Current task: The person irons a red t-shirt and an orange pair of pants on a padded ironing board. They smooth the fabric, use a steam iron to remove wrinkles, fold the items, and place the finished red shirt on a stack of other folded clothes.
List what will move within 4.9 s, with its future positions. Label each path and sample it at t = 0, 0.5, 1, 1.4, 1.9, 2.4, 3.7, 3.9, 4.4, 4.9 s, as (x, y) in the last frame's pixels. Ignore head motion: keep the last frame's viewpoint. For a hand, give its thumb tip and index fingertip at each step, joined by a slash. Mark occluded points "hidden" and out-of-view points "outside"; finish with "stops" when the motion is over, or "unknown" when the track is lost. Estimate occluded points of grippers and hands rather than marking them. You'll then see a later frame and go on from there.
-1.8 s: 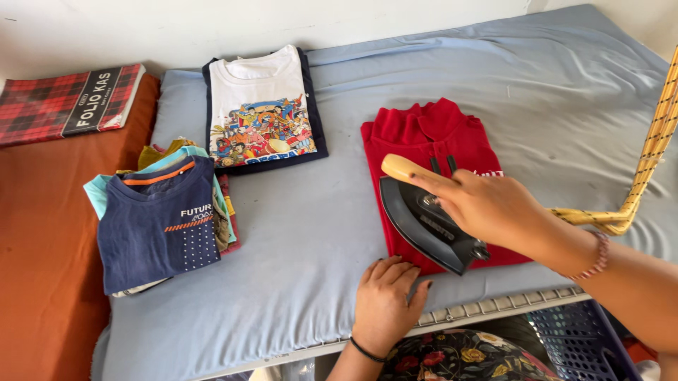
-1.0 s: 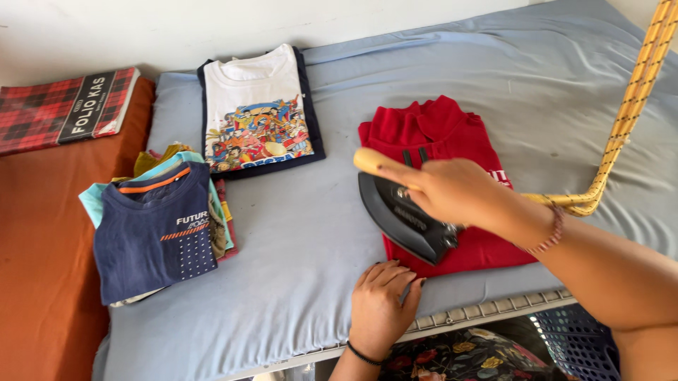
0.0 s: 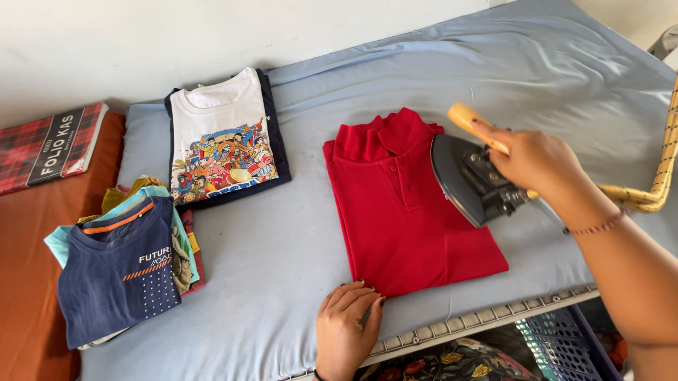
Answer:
black steam iron with wooden handle: (477, 171) (506, 178) (506, 159) stops
folded red polo shirt: (408, 210) (408, 210) (408, 210) (418, 250) outside (170, 48) (241, 127) stops
orange pants: hidden hidden hidden hidden hidden hidden (644, 269) (644, 269) (660, 298) (654, 298)
left hand: (378, 298)/(376, 296) (375, 299)/(372, 291) (386, 282)/(360, 280) (389, 272)/(373, 244) (340, 369)/(340, 360) (84, 72)/(93, 72) (380, 226)/(367, 193) (447, 229)/(444, 193) (525, 236)/(527, 200) (528, 239)/(530, 204)
right hand: (494, 153)/(475, 125) (529, 165)/(511, 131) (498, 256)/(517, 244) (492, 250)/(481, 229) (498, 175)/(489, 178) (310, 30)/(298, 28) (417, 259)/(404, 226) (480, 263)/(470, 233) outside outside

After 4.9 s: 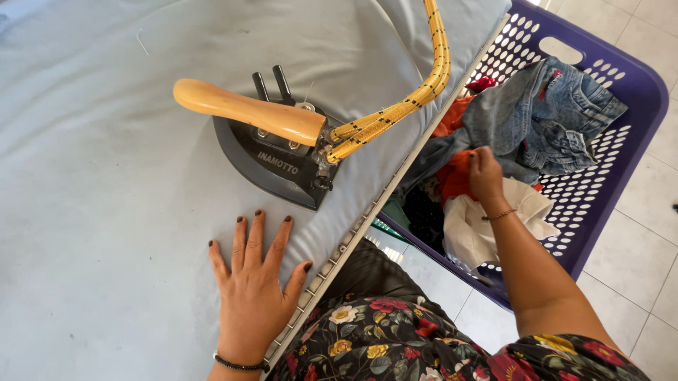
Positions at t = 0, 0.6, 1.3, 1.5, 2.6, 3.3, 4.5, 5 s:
orange pants: (458, 176) (430, 211) (157, 314) (152, 306) (156, 339) (118, 375) (79, 347) outside
left hand: (306, 262)/(286, 218) (293, 321)/(226, 271) outside outside outside outside outside outside
right hand: (474, 152)/(475, 154) (505, 132)/(472, 142) (152, 240)/(150, 229) (159, 200)/(137, 163) (204, 270)/(179, 256) (226, 311)/(171, 292) (252, 196)/(240, 171) (237, 245)/(228, 222)

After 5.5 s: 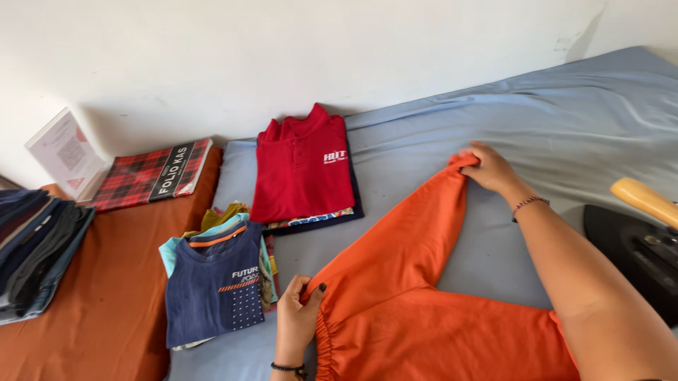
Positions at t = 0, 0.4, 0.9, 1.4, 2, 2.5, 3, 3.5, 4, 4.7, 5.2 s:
black steam iron with wooden handle: (641, 243) (641, 243) (641, 243) (641, 243) (641, 243) (641, 243) (641, 243) (663, 255) (540, 211) (526, 193) (499, 196)
orange pants: (413, 302) (430, 312) (434, 300) (424, 298) (433, 298) (438, 300) stops
left hand: (322, 288)/(315, 292) (297, 310)/(294, 307) (326, 267)/(320, 270) (330, 268)/(312, 259) (338, 308)/(323, 275) outside (418, 265)/(417, 250) (472, 258)/(437, 212) (473, 259)/(437, 211) (473, 256)/(437, 210) (448, 230)/(427, 206)
right hand: (466, 168)/(467, 149) (623, 143)/(631, 137) (516, 151)/(550, 140) (533, 236)/(535, 219) outside (672, 370)/outside (675, 279)/outside (677, 245)/(671, 196) (557, 207)/(544, 175) (533, 191)/(518, 160) (510, 189)/(508, 160)

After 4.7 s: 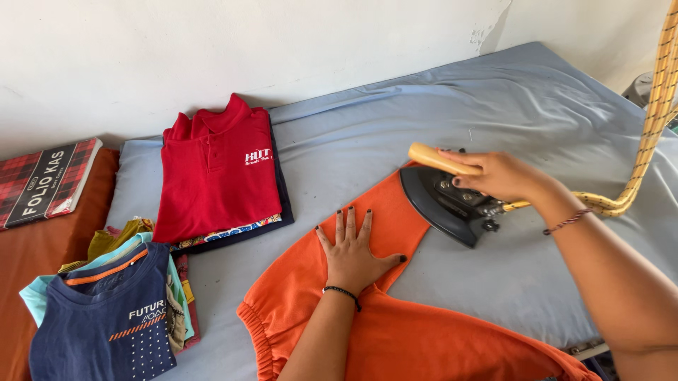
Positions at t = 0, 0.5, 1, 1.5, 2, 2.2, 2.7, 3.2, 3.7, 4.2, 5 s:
black steam iron with wooden handle: (450, 197) (426, 200) (429, 250) (404, 220) (410, 261) (390, 236) (383, 267) (373, 263) (344, 264) (314, 293) (381, 229)
orange pants: (376, 302) (376, 302) (376, 302) (376, 302) (376, 302) (376, 302) (376, 302) (379, 308) (387, 311) (395, 312) (383, 304)
left hand: (404, 258)/(367, 211) (378, 232)/(357, 207) (354, 230)/(348, 205) (348, 224)/(340, 200) (344, 219)/(336, 198) (333, 217)/(327, 196) (326, 224)/(301, 193) (254, 298)/(245, 298) (250, 288)/(251, 294) (251, 285)/(254, 292) (242, 286)/(241, 295)
right hand: (457, 186)/(442, 155) (436, 186)/(432, 156) (441, 238)/(417, 208) (413, 206)/(400, 181) (422, 237)/(398, 218) (401, 218)/(386, 195) (393, 247)/(372, 224) (381, 251)/(364, 218) (349, 247)/(339, 219) (323, 273)/(307, 246) (387, 212)/(384, 184)

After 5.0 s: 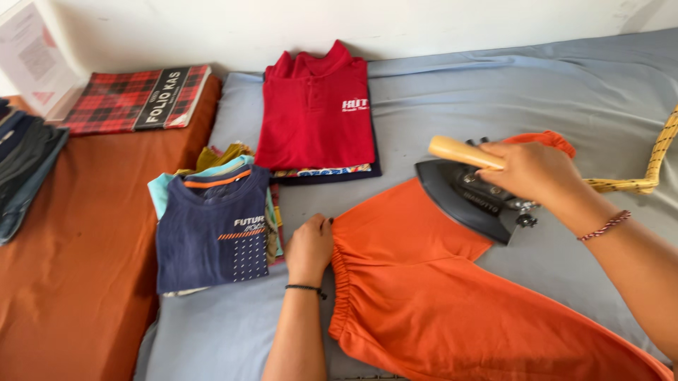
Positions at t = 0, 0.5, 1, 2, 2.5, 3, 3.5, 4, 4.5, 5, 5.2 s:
black steam iron with wooden handle: (475, 190) (539, 175) (536, 205) (566, 232) (568, 189) outside outside stops
orange pants: (450, 267) (439, 266) (437, 263) (439, 264) (439, 264) (439, 264) (439, 264) (453, 275) (448, 225) (469, 220) (444, 222)
left hand: (328, 219)/(324, 228) (324, 217)/(321, 225) (326, 216)/(320, 225) (399, 275)/(399, 229) (397, 273)/(399, 232) (394, 263)/(395, 230) (439, 292)/(454, 273) (474, 255)/(472, 252) (458, 209)/(449, 210) (480, 254)/(485, 214) (497, 321)/(498, 270)
right hand: (483, 176)/(484, 149) (539, 168)/(545, 144) (526, 201)/(529, 174) (548, 222)/(548, 197) (551, 172)/(557, 150) outside (677, 378)/outside outside (632, 211)/(654, 199) (626, 214)/(643, 202) outside

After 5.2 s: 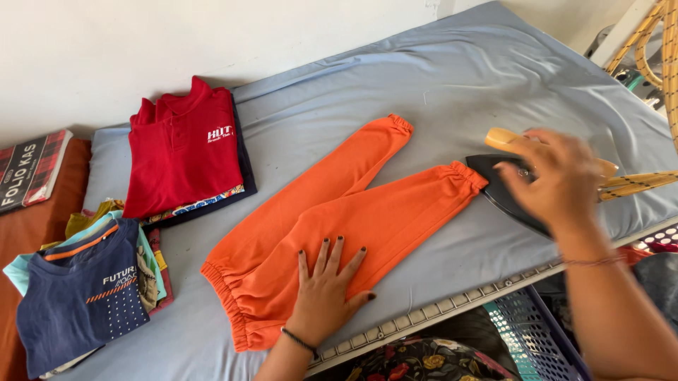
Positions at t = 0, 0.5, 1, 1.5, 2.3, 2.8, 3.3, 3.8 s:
black steam iron with wooden handle: (519, 182) (533, 181) (474, 202) (448, 198) (429, 218) (393, 210) (370, 238) (337, 256)
left hand: (372, 291)/(361, 246) (370, 303)/(366, 267) (367, 303)/(365, 269) (367, 302)/(364, 268) (369, 305)/(366, 271) (370, 306)/(367, 270) (369, 307)/(366, 271) (321, 322)/(309, 292)
right hand: (502, 164)/(512, 143) (549, 156)/(543, 123) (501, 181)/(490, 153) (472, 185)/(457, 150) (453, 197)/(426, 171) (416, 189)/(393, 166) (401, 213)/(373, 192) (372, 229)/(344, 202)

